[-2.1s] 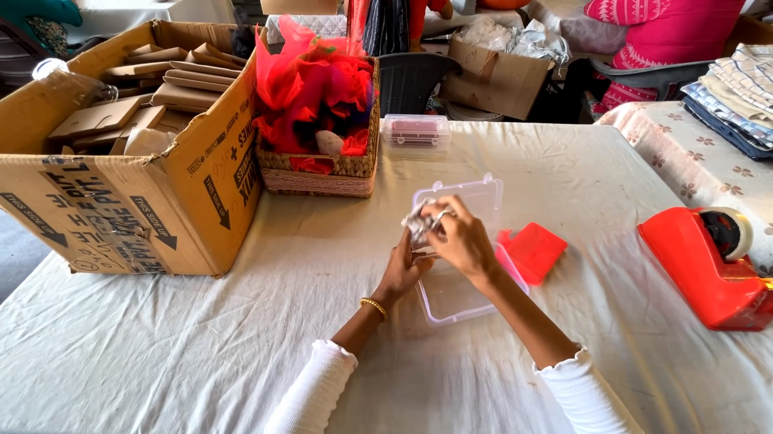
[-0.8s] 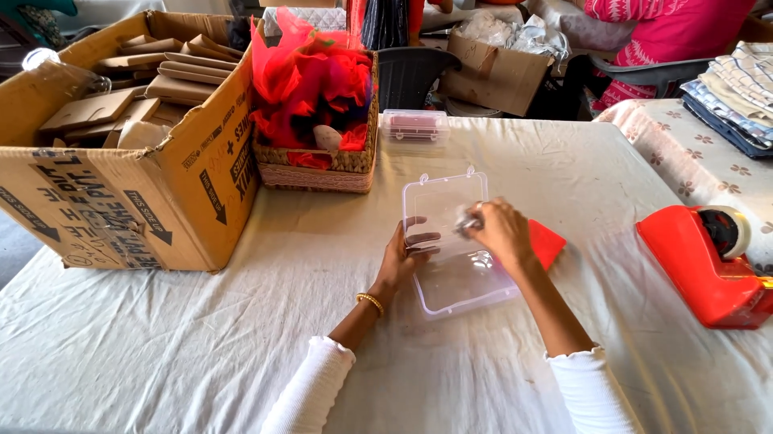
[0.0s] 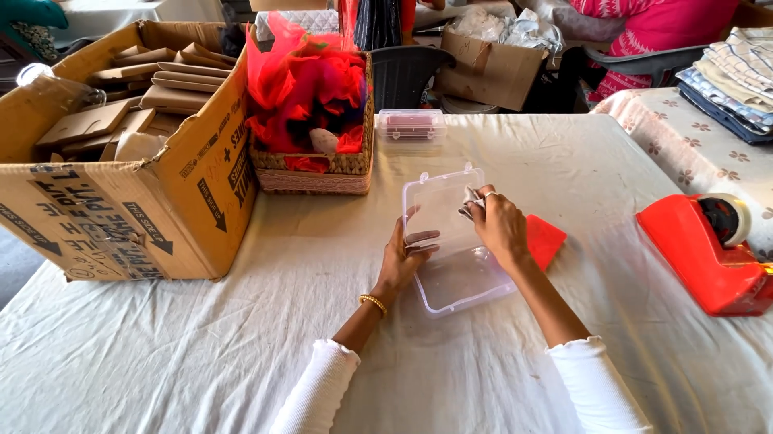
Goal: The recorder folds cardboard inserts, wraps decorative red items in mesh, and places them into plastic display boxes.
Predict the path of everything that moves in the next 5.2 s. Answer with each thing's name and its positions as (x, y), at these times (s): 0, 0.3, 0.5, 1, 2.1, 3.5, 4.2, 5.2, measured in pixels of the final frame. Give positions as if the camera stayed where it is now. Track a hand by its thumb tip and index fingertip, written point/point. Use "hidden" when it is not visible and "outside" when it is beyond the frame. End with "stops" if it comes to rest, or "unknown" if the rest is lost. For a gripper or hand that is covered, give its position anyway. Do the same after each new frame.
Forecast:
white wiping cloth: (472, 201) (480, 187) (473, 213) (433, 213) (475, 191) (429, 214) (418, 219) (417, 227)
left hand: (428, 251)/(417, 208) (427, 251)/(428, 218) (429, 251)/(426, 219) (427, 246)/(422, 219) (432, 246)/(429, 223) (429, 247)/(423, 220) stops
right hand: (472, 202)/(481, 196) (470, 192)/(480, 180) (471, 221)/(477, 209) (424, 223)/(404, 212) (474, 200)/(481, 195) (424, 226)/(439, 189) (424, 224)/(423, 195) (425, 230)/(419, 221)

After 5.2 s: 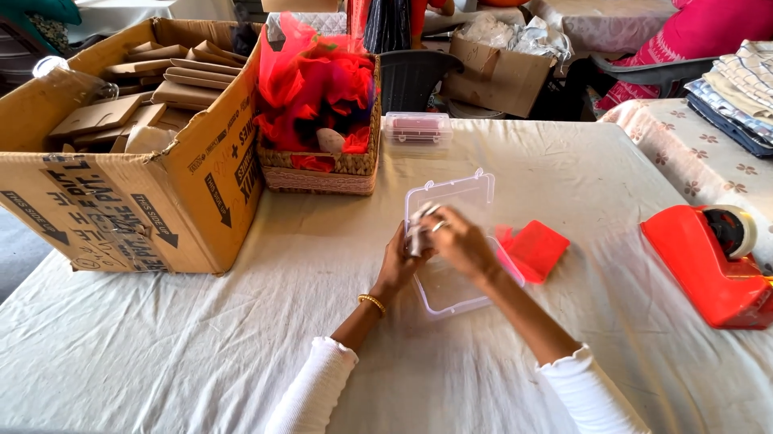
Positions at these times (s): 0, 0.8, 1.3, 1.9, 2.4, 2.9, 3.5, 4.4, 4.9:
clear plastic hinged box: (461, 246) (460, 248) (457, 242) (465, 246) (451, 241) (448, 265) (453, 263) stops
white wiping cloth: (420, 229) (462, 204) (417, 235) (425, 224) (475, 232) (461, 241) (485, 244) (422, 284) (459, 260)
left hand: (433, 251)/(424, 223) (433, 250)/(430, 225) (428, 250)/(421, 222) (431, 249)/(427, 221) (431, 245)/(418, 213) (432, 308)/(421, 222) (435, 308)/(423, 227) (428, 299)/(423, 237) (432, 307)/(423, 238)
right hand: (427, 233)/(422, 223) (461, 206)/(460, 194) (423, 239)/(421, 231) (424, 226)/(432, 204) (491, 233)/(488, 218) (465, 234)/(472, 220) (475, 258)/(474, 238) (429, 289)/(422, 268) (465, 265)/(455, 250)

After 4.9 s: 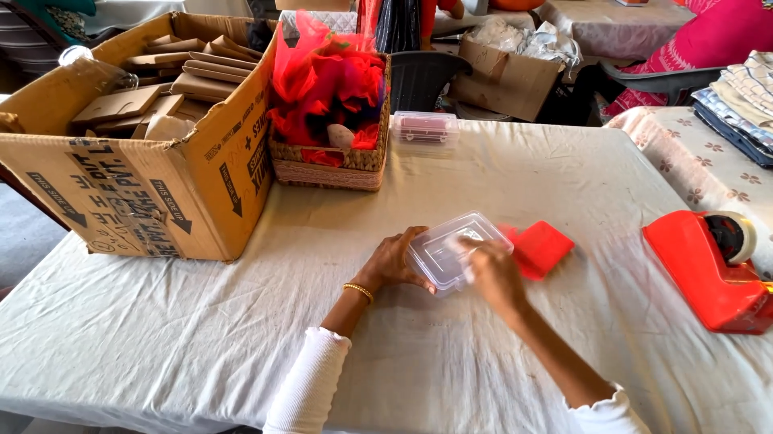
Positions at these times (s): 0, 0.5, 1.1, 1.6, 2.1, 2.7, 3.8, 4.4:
white wiping cloth: (460, 251) (406, 241) (434, 231) (459, 218) (476, 210) (483, 219) (485, 222) (501, 250)
left hand: (433, 296)/(425, 230) (431, 289)/(412, 212) (433, 291)/(416, 214) (430, 292)/(416, 215) (431, 292)/(425, 226) (432, 291)/(427, 225) (434, 292)/(426, 227) (435, 293)/(423, 218)
right hand: (466, 255)/(457, 241) (419, 239)/(409, 231) (446, 231)/(431, 217) (468, 230)/(454, 222) (463, 220)/(461, 211) (471, 221)/(464, 220) (481, 222)/(481, 223) (493, 243)/(484, 240)

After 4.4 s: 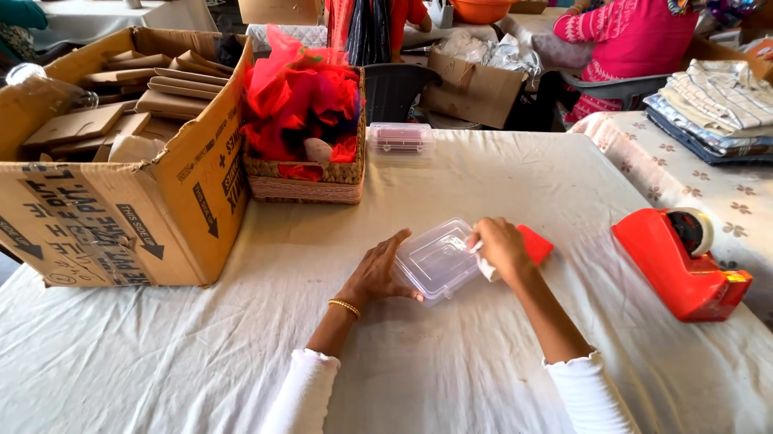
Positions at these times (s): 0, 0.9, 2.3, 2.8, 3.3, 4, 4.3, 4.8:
clear plastic hinged box: (441, 259) (439, 254) (436, 247) (438, 243) (440, 242) (447, 239) stops
white wiping cloth: (484, 259) (596, 238) stops
red mesh-wrapped insert: (534, 245) (534, 245) (534, 245) (516, 252) (516, 246) (479, 202) (462, 207) (464, 218)
left hand: (422, 306)/(407, 231) (427, 299)/(421, 238) (409, 301)/(394, 222) (411, 303)/(397, 225) (412, 302)/(397, 224) (447, 247)/(422, 207) (462, 258)/(412, 209) (432, 234)/(421, 209)
right hand: (476, 252)/(467, 249) (527, 245)/(535, 199) (432, 251)/(444, 222) (517, 250)/(541, 231) (507, 255)/(529, 226) (482, 206)/(498, 180) (448, 216)/(466, 189) (444, 232)/(458, 202)

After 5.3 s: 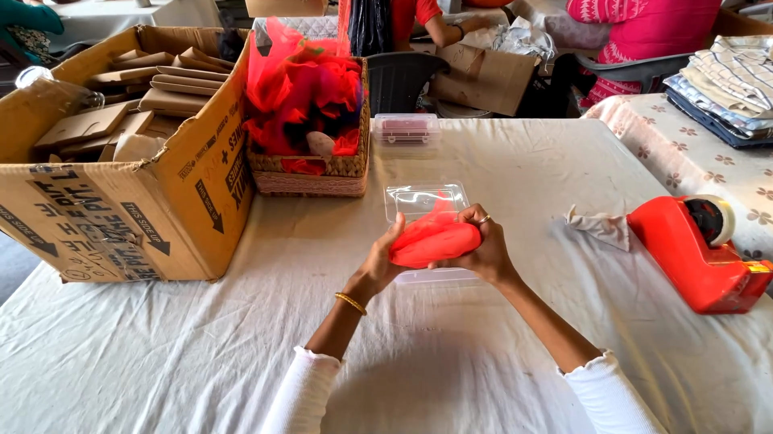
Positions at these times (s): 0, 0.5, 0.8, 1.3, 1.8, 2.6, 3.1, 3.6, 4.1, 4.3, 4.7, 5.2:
clear plastic hinged box: (429, 217) (429, 217) (429, 217) (429, 217) (429, 217) (429, 217) (429, 217) (430, 238) (440, 236) (443, 243) (439, 251) (437, 254)
red mesh-wrapped insert: (435, 242) (432, 252) (434, 254) (435, 253) (446, 229) (440, 245) (433, 253) (429, 254) (435, 253) stops
left hand: (396, 213)/(432, 223) (422, 235)/(418, 230) (425, 244)/(425, 237) (427, 240)/(428, 231) (438, 244)/(423, 211) (401, 232)/(390, 215) (403, 241)/(403, 227) (409, 244)/(392, 236) (427, 269)/(402, 237) (431, 268)/(405, 238) (356, 215)/(363, 219) (414, 259)/(389, 223)
right hand: (432, 264)/(461, 229) (429, 275)/(456, 240) (427, 274)/(453, 238) (430, 271)/(454, 238) (452, 225)/(464, 208) (453, 237)/(467, 225) (451, 255)/(471, 228) (475, 221)/(483, 215) (475, 224)/(475, 210) (492, 215)/(474, 204) (481, 223)/(473, 225) (463, 248)/(462, 220)

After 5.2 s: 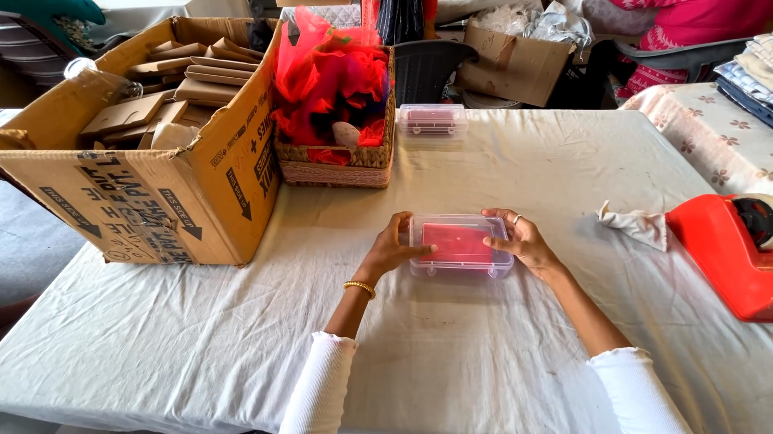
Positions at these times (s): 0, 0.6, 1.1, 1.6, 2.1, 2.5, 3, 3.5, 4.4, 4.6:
clear plastic hinged box: (459, 245) (458, 246) (442, 225) (457, 181) (431, 93) (422, 96) stops
red mesh-wrapped insert: (457, 242) (454, 243) (440, 218) (458, 180) (437, 93) (426, 95) stops
left hand: (435, 250)/(410, 214) (431, 288)/(425, 219) (430, 249)/(407, 207) (433, 262)/(399, 207) (426, 255)/(408, 225) (429, 263)/(410, 233) (428, 259)/(409, 230) (429, 252)/(411, 220) (222, 71)/(218, 67) (214, 110)/(213, 81)
right hand: (485, 241)/(485, 212) (518, 212)/(494, 210) (457, 265)/(471, 220) (477, 210)/(482, 185) (439, 121)/(441, 99) (438, 122)/(430, 107) (425, 144)/(429, 106) (400, 203)/(398, 165) (440, 235)/(444, 213) (437, 235)/(442, 213)

